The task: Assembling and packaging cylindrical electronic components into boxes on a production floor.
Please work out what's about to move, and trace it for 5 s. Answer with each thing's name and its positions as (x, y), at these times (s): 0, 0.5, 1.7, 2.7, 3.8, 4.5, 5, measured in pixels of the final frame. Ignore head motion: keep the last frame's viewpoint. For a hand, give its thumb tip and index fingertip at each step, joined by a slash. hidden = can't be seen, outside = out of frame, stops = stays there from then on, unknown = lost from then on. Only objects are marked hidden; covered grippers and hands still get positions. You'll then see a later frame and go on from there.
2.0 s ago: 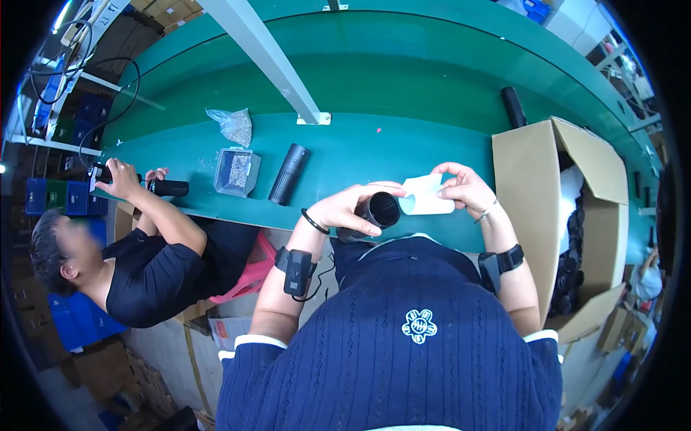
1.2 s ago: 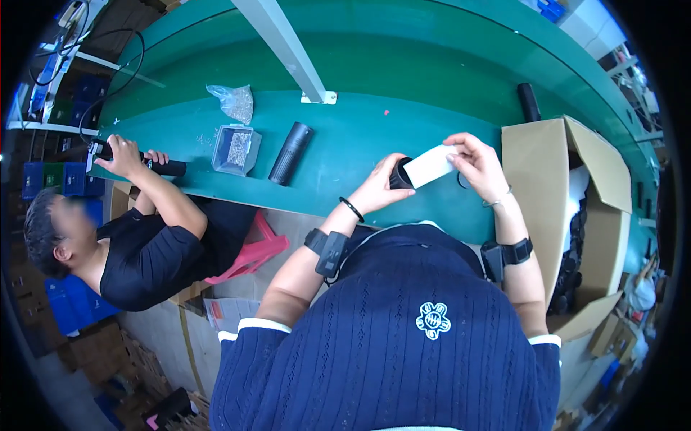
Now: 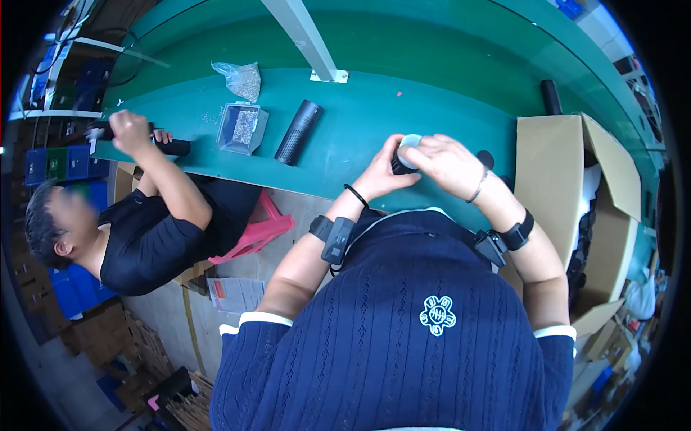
black cylindrical housing: (403, 163) (399, 175) (393, 176) (385, 166) (413, 168) stops
white filter sheet: (410, 148) (401, 170) (395, 173) (385, 156) (420, 166) hidden hidden
round black end cap: (485, 158) (485, 158) (485, 158) (481, 144) (449, 147) (429, 160) (430, 161)
left hand: (421, 177)/(410, 140) (404, 192)/(398, 178) (401, 196)/(394, 182) (390, 177)/(383, 142) (426, 190)/(428, 154) (437, 178)/(427, 148) (435, 176)/(429, 150)
right hand: (426, 166)/(408, 154) (420, 185)/(412, 173) (416, 183)/(410, 168) (504, 145)/(482, 119) (458, 152)/(442, 131) (436, 178)/(429, 150) (437, 180)/(428, 153)

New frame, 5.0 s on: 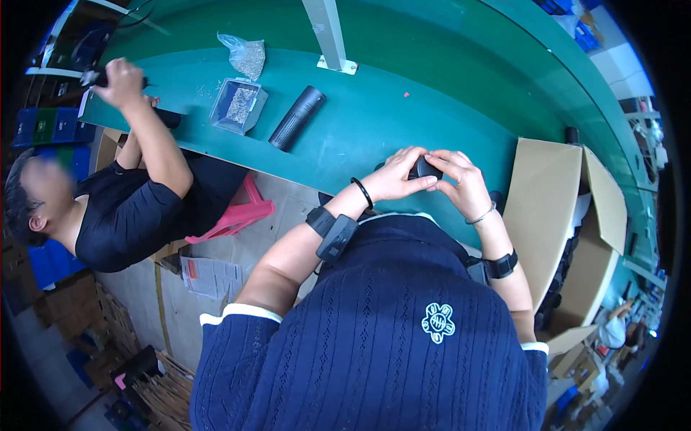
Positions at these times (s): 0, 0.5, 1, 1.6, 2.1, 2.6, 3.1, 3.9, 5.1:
black cylindrical housing: (408, 169) (408, 169) (404, 169) (410, 155) (513, 94) (585, 119) stops
black cylindrical housing: (297, 117) (297, 117) (297, 117) (297, 117) (307, 119) (380, 136) (403, 127) (369, 126) (376, 166)
white filter sheet: hidden hidden hidden hidden hidden hidden hidden (581, 201) (423, 158)
round black end cap: (430, 167) (429, 167) (420, 172) (402, 136) (512, 77) hidden hidden hidden hidden
left hand: (434, 183)/(430, 155) (433, 182)/(429, 154) (425, 184)/(421, 143) (399, 134)/(397, 112) (304, 139)/(284, 121) (350, 99)/(360, 94) (377, 84)/(387, 92) (345, 100)/(365, 107) (381, 115)/(404, 139)
right hand: (435, 187)/(431, 159) (433, 187)/(429, 158) (422, 173)/(414, 157) (407, 189)/(411, 147) (506, 112)/(523, 102) (558, 181)/(555, 176) (555, 251)/(556, 254) (582, 220)/(585, 211) (441, 174)/(435, 166)

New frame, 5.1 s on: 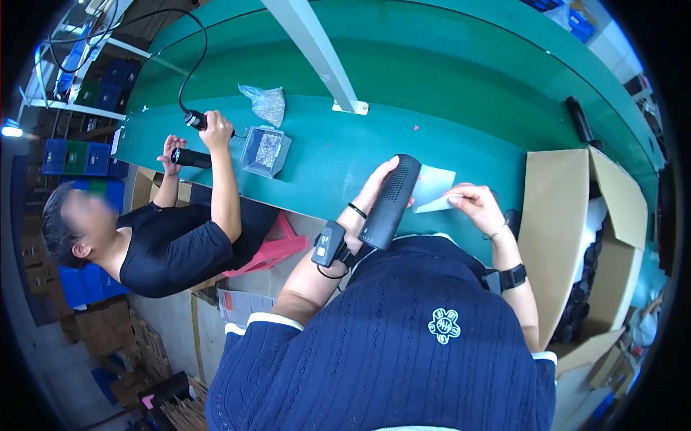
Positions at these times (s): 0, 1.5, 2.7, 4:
black cylindrical housing: (390, 201) (415, 190) (414, 195) (411, 211)
white filter sheet: (433, 189) (436, 173) (421, 188) (412, 210)
left hand: (391, 154)/(415, 173) (432, 207)/(423, 170) (424, 211)/(415, 174) (416, 232)/(409, 221)
right hand: (451, 202)/(444, 195) (453, 174)/(447, 168) (434, 203)/(422, 182) (423, 226)/(420, 217)

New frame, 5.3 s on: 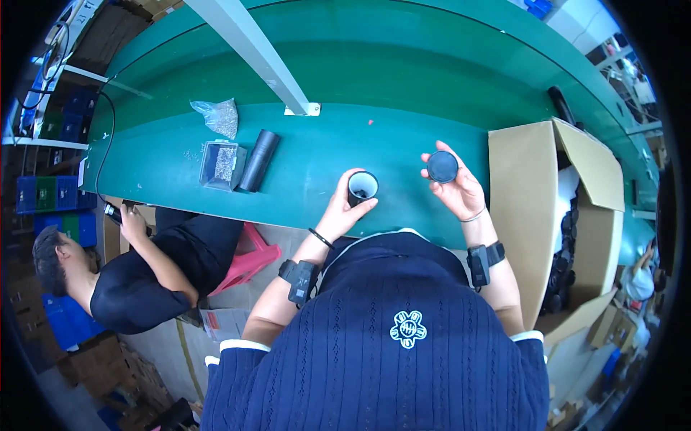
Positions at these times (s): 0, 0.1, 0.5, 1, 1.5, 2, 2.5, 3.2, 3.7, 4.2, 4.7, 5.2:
black cylindrical housing: (361, 190) (359, 191) (366, 205) (359, 212) (355, 195) (337, 202) (334, 203) (326, 197) (348, 180) (477, 83) (501, 97) (501, 97)
black cylindrical housing: (259, 161) (259, 161) (259, 161) (259, 161) (259, 161) (259, 161) (259, 161) (259, 161) (259, 161) (268, 158) (299, 162) (315, 177)
white filter sheet: (363, 184) (363, 186) (387, 196) (392, 201) hidden hidden hidden hidden hidden hidden hidden hidden
round black end cap: (442, 166) (437, 167) (408, 160) (412, 179) (388, 185) (390, 187) (392, 185) (382, 195) (374, 154) (475, 70) hidden hidden
left hand: (376, 203)/(362, 172) (375, 203)/(361, 173) (395, 225)/(399, 176) (395, 227)/(402, 189) (388, 206)/(381, 169) (399, 204)/(387, 171) (401, 203)/(390, 171) (395, 207)/(377, 164) (366, 153)/(361, 135) (275, 178)/(256, 162) (305, 157)/(281, 137) (302, 157)/(293, 150)
right hand: (465, 170)/(437, 143) (461, 168)/(433, 141) (417, 179)/(418, 141) (426, 164)/(400, 161) (403, 199)/(390, 165) (404, 200)/(383, 177) (404, 198)/(386, 176) (383, 195)/(373, 185) (383, 204)/(379, 166) (467, 105)/(488, 100) (412, 153)/(408, 149) (481, 185)/(477, 185)

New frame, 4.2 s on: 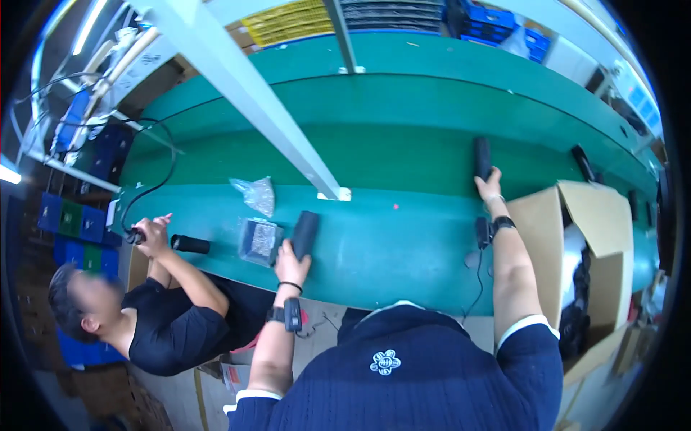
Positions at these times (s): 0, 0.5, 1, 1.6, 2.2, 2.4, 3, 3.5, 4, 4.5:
black cylindrical housing: (482, 158) (497, 178) stops
black cylindrical housing: (302, 238) (333, 249) (345, 258) (334, 269) (358, 276) (375, 270) (355, 281) (359, 293) (362, 298) (367, 299)
white filter sheet: hidden hidden hidden hidden hidden (579, 208) (402, 262) (409, 256) (418, 267) (421, 272)
left hand: (308, 256)/(292, 240) (337, 243)/(316, 225) (333, 241)/(325, 234) (335, 254)/(320, 245) (350, 242)/(360, 231) (358, 231)/(392, 212) (335, 239)/(383, 228) (359, 284)/(390, 245) (376, 312)/(399, 264) (380, 318)/(403, 274)
right hand: (477, 176)/(496, 167) (428, 231)/(425, 227) (490, 252)/(487, 253) (552, 234)/(552, 237) (584, 251)/(583, 240) (565, 238)/(559, 224) (436, 274)/(415, 273) (431, 259)/(435, 242) (430, 258)/(424, 249) (431, 254)/(426, 251)

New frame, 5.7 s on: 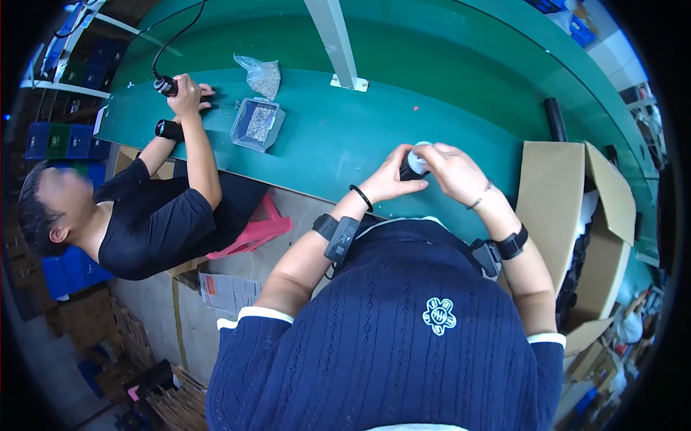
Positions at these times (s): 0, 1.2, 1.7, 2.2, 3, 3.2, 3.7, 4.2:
black cylindrical housing: (411, 167) (399, 187) (403, 187) (397, 176) (432, 186) (433, 183) (417, 175) (416, 177)
white filter sheet: (420, 156) (400, 184) (404, 185) (398, 171) (437, 183) (438, 178) (424, 174) hidden
round black end cap: (486, 186) (486, 186) (486, 186) (487, 185) (466, 156) (457, 161) (458, 164) (431, 175)
left hand: (422, 184)/(413, 151) (403, 206)/(397, 195) (403, 206)/(399, 196) (402, 194)/(398, 185) (438, 210)/(451, 169) (439, 207)/(452, 168) (426, 197)/(432, 165) (432, 196)/(433, 160)
right hand: (431, 166)/(423, 153) (416, 202)/(413, 193) (415, 202)/(409, 183) (483, 189)/(488, 172) (477, 174)/(474, 139) (472, 176)/(466, 139) (459, 182)/(454, 150) (439, 193)/(432, 163)

